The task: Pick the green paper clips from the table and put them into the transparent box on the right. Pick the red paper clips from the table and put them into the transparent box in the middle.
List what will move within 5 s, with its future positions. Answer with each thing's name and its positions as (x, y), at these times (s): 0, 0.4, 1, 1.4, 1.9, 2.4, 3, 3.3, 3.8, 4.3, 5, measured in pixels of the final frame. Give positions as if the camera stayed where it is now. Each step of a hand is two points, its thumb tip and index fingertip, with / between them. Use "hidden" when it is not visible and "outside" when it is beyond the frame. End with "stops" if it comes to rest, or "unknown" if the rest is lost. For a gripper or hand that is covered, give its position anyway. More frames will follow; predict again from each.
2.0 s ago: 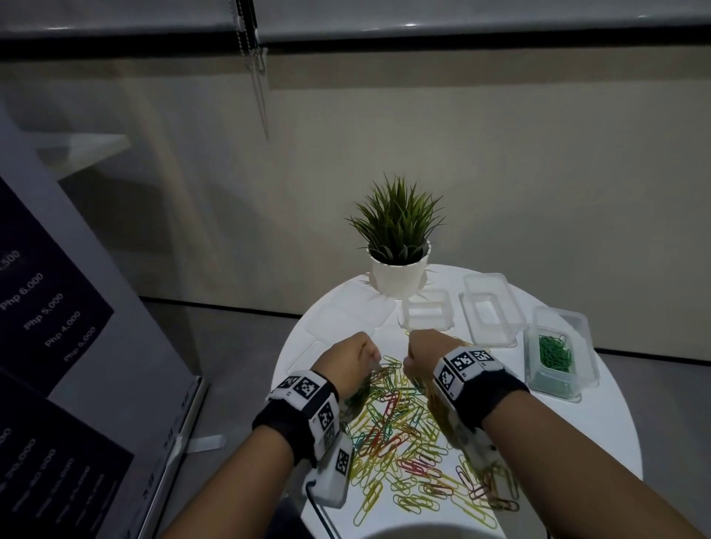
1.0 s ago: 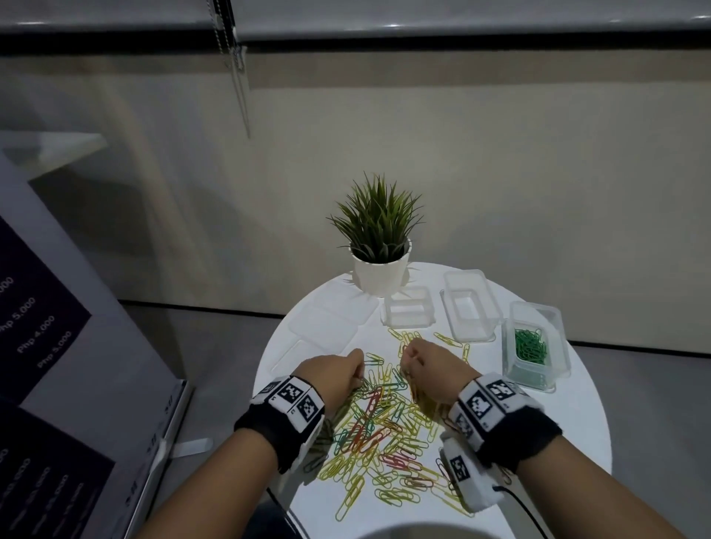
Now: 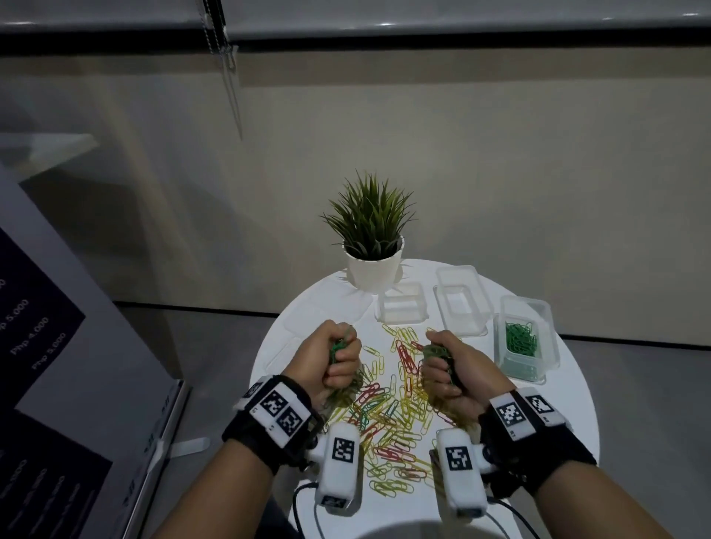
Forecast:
bunch of green paper clips: (438, 355) (441, 370) hidden hidden hidden hidden (516, 337) hidden hidden hidden hidden
bunch of green paper clips: (337, 349) (331, 369) hidden hidden hidden hidden (364, 376) (369, 354) hidden hidden hidden
left hand: (348, 332)/(342, 342) (343, 337)/(339, 358) (353, 392)/(363, 401) (354, 384)/(349, 396) (360, 393)/(364, 392) (357, 401)/(357, 403) (370, 355)/(369, 365) (394, 350)/(391, 362) (539, 323)/(524, 323) (535, 317)/(540, 308) (286, 415)/(281, 407)
right hand: (424, 334)/(445, 354) (419, 341)/(436, 362) (427, 414)/(413, 397) (425, 413)/(406, 401) (415, 388)/(410, 392) (501, 330)/(496, 337) (507, 352)/(516, 332) (563, 318)/(542, 307) (529, 357)/(537, 323) (534, 369)/(539, 337) (376, 493)/(363, 441)

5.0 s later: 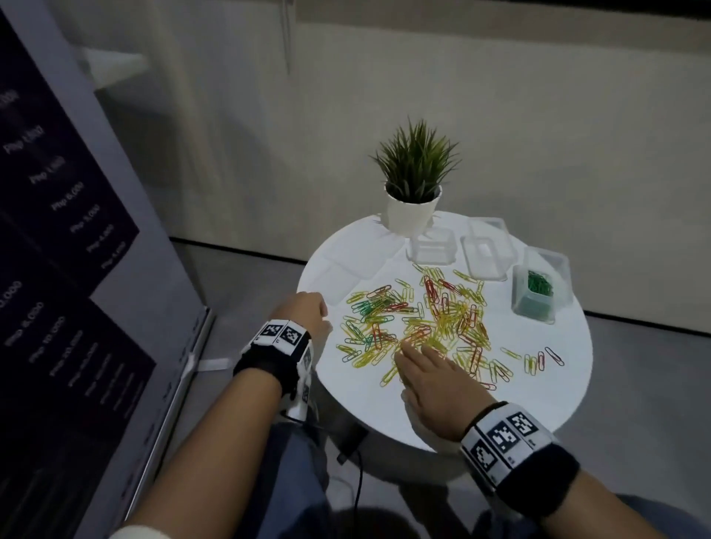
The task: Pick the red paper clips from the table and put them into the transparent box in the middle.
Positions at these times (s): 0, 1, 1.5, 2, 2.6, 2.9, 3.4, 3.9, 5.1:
left hand: (327, 325)/(323, 318) (350, 355)/(345, 350) (351, 344)/(358, 339) (335, 300)/(337, 307) (346, 328)/(348, 331) (355, 340)/(356, 337) (348, 295)/(347, 303) (338, 286)/(351, 294) (353, 317)/(357, 321)
right hand: (406, 383)/(395, 347) (401, 323)/(393, 325) (401, 325)/(400, 331) (429, 310)/(426, 301) (409, 312)/(396, 322) (373, 321)/(376, 329) (436, 280)/(429, 288) (392, 313)/(382, 310) (434, 274)/(431, 279)

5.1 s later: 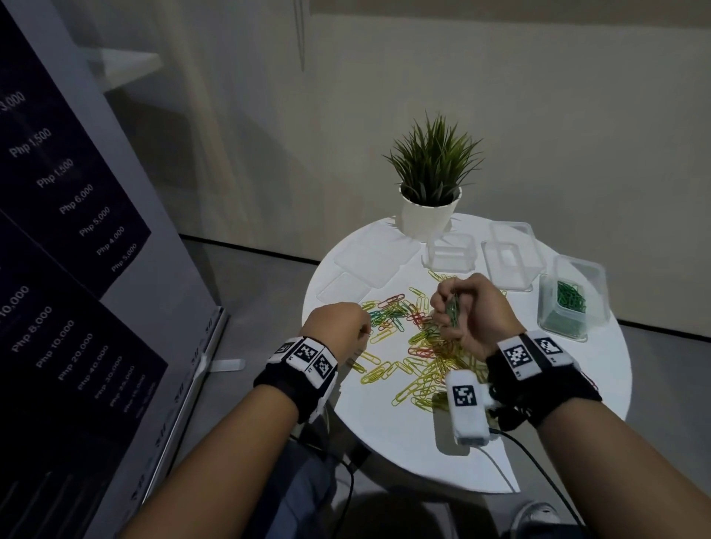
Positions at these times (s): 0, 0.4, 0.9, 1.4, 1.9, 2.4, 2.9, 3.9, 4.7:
bunch of green paper clips: (453, 309) (452, 312) (450, 316) (448, 319) (462, 317) (477, 314) hidden hidden hidden
left hand: (362, 330)/(367, 333) (351, 307)/(347, 314) (384, 312)/(372, 316) (376, 323)/(362, 313) (379, 322)/(366, 317) (375, 312)/(373, 317) (383, 288)/(388, 300) (417, 312)/(414, 329) (380, 320)/(370, 314)
right hand: (451, 286)/(448, 292) (417, 321)/(412, 336) (404, 322)/(413, 322) (436, 295)/(426, 302) (398, 310)/(402, 303) (467, 292)/(474, 299) (444, 301)/(450, 317) (465, 290)/(458, 303) (405, 306)/(406, 305)

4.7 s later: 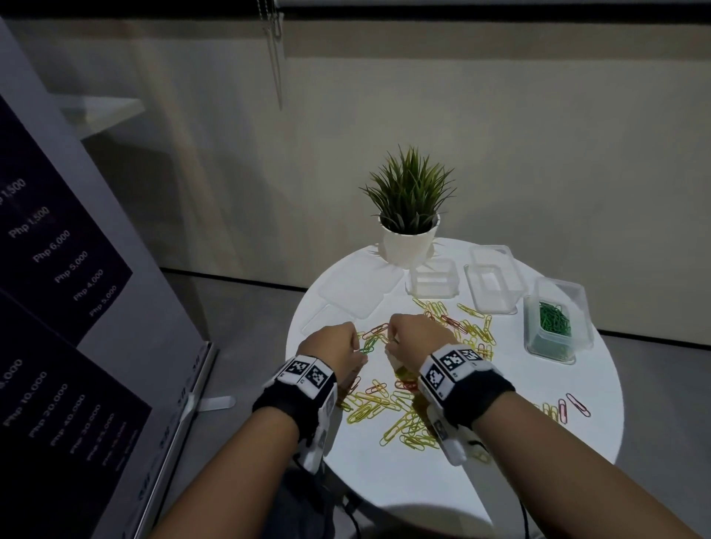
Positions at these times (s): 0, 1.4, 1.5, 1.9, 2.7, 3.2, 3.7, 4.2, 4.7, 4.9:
bunch of green paper clips: hidden hidden hidden hidden (446, 352) (454, 351) (463, 350) (473, 348) hidden hidden
left hand: (365, 353)/(355, 347) (373, 316)/(370, 322) (371, 327)/(367, 329) (358, 350)/(356, 353) (358, 355)/(350, 358) (376, 346)/(372, 343) (391, 335)/(384, 344) (395, 316)/(400, 328) (398, 342)/(386, 349) (416, 341)/(417, 343)
right hand: (390, 337)/(391, 335) (397, 342)/(369, 336) (387, 344)/(376, 345) (391, 350)/(392, 353) (427, 329)/(413, 331) (418, 352)/(414, 355) (417, 350)/(418, 360) (456, 318)/(463, 339) (444, 322)/(456, 345) (446, 335)/(440, 343)

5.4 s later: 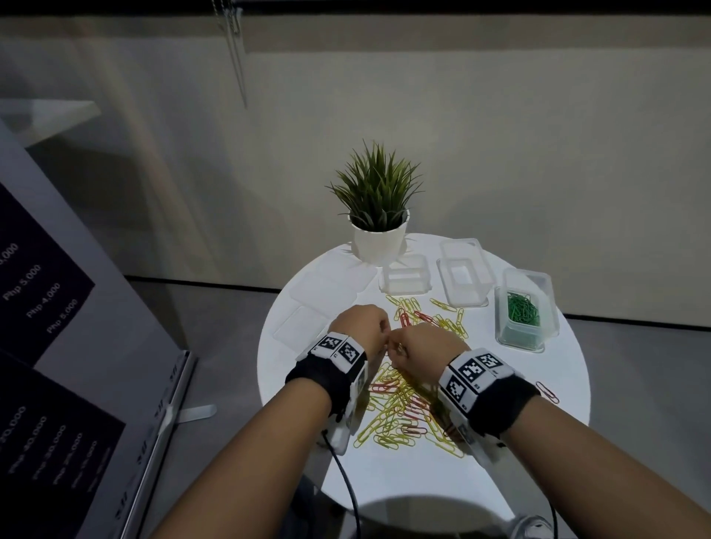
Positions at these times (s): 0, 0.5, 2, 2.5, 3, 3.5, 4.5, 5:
left hand: (381, 331)/(384, 335) (385, 342)/(381, 346) (413, 389)/(407, 367) (362, 355)/(367, 372) (414, 342)/(416, 354) (542, 318)/(541, 306) (491, 416)/(494, 409) (485, 402)/(487, 405)
right hand: (391, 344)/(386, 345) (397, 355)/(407, 361) (510, 338)/(524, 383) (519, 262)/(521, 280) (544, 279)/(538, 270) (512, 327)/(517, 297) (534, 391)/(541, 388) (534, 389)/(535, 398)

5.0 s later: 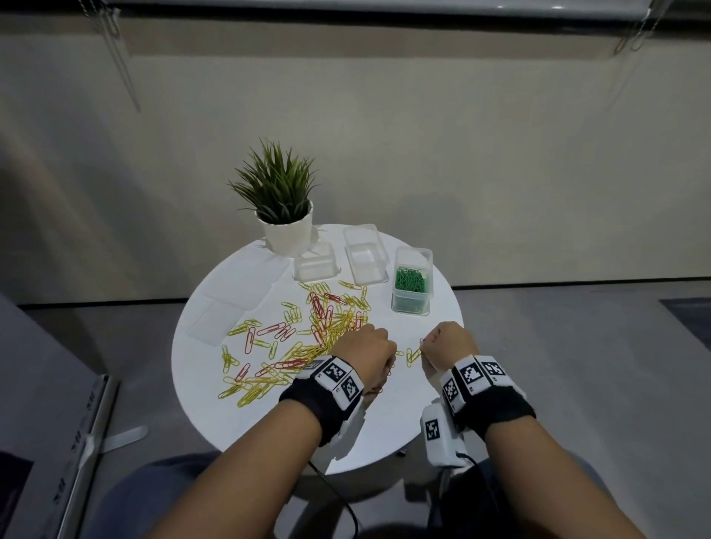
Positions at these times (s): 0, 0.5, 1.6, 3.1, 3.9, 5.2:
bunch of red paper clips: hidden (435, 359) (393, 363) hidden hidden hidden
left hand: (383, 358)/(387, 361) (366, 359)/(368, 356) (342, 355)/(347, 356) (304, 327)/(312, 321) (329, 363)/(332, 359) (330, 375)/(323, 366)
right hand: (425, 342)/(426, 350) (423, 348)/(420, 354) (390, 349)/(389, 357) (360, 348)/(358, 357) (351, 370)/(354, 374) (355, 414)/(362, 396)

